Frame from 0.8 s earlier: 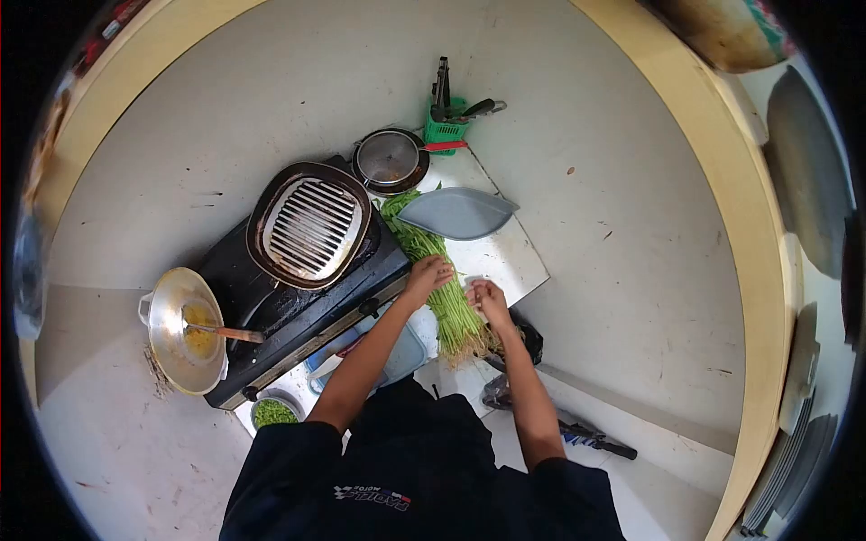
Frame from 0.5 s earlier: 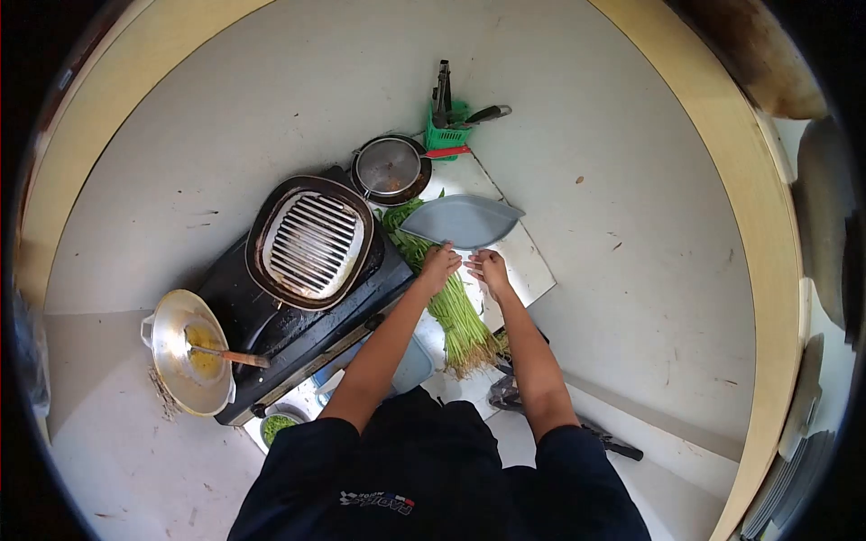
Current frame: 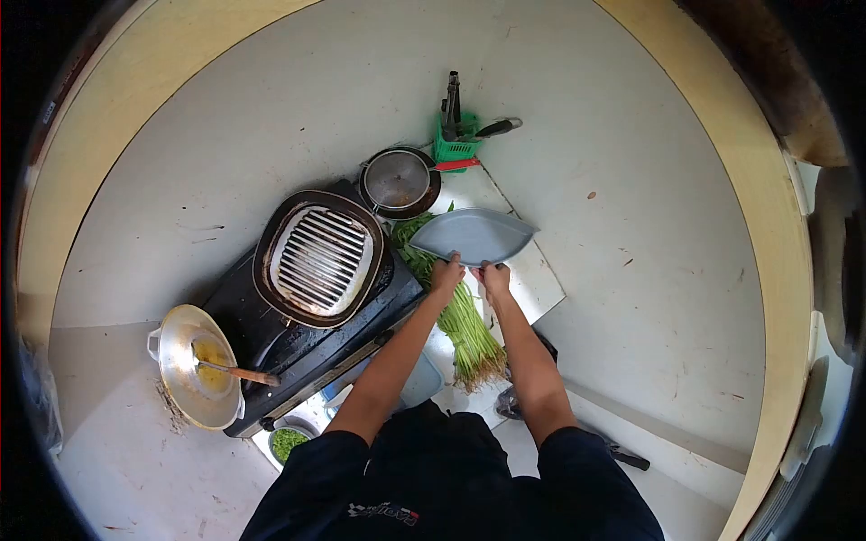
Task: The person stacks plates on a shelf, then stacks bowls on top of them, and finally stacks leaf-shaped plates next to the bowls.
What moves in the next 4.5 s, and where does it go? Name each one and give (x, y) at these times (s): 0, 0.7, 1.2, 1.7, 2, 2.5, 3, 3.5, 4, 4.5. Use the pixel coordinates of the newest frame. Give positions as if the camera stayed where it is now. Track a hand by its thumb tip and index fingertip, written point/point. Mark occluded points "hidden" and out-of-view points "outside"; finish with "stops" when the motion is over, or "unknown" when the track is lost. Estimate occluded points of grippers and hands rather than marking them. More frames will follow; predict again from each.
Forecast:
gray leaf-shaped plate: (472, 237) (493, 316) (498, 357) (559, 421) (600, 477) outside outside hidden hidden hidden
left hand: (459, 253)/(456, 259) (449, 296)/(441, 287) (440, 332)/(437, 314) (507, 424)/(507, 386) (566, 492)/(583, 449) outside/(635, 514) outside unknown
right hand: (483, 261)/(481, 260) (546, 343)/(552, 337) (560, 383)/(561, 374) (609, 442)/(610, 431) (625, 497)/(627, 487) outside outside unknown

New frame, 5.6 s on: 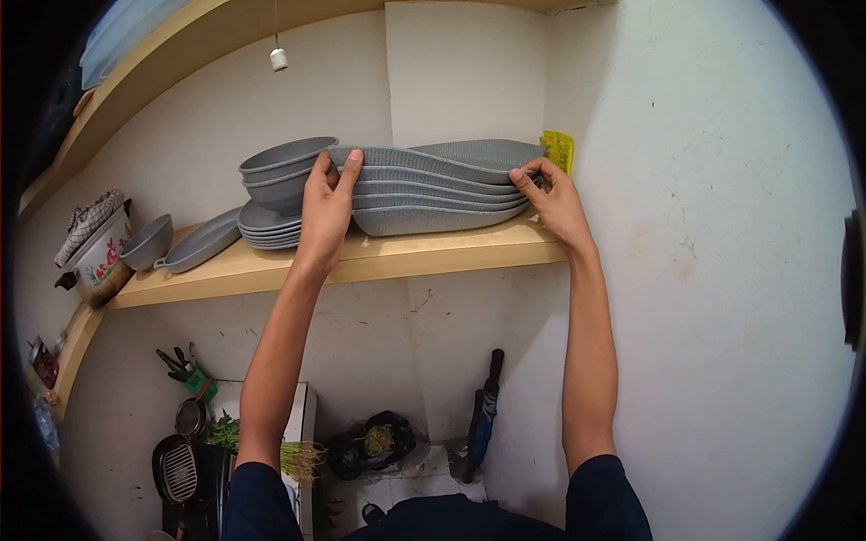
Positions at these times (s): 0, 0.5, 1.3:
left hand: (359, 152)/(328, 157) (366, 156)/(359, 174) (437, 382)/(430, 349)
right hand: (509, 172)/(521, 179) (514, 174)/(523, 181) (497, 357)/(493, 352)

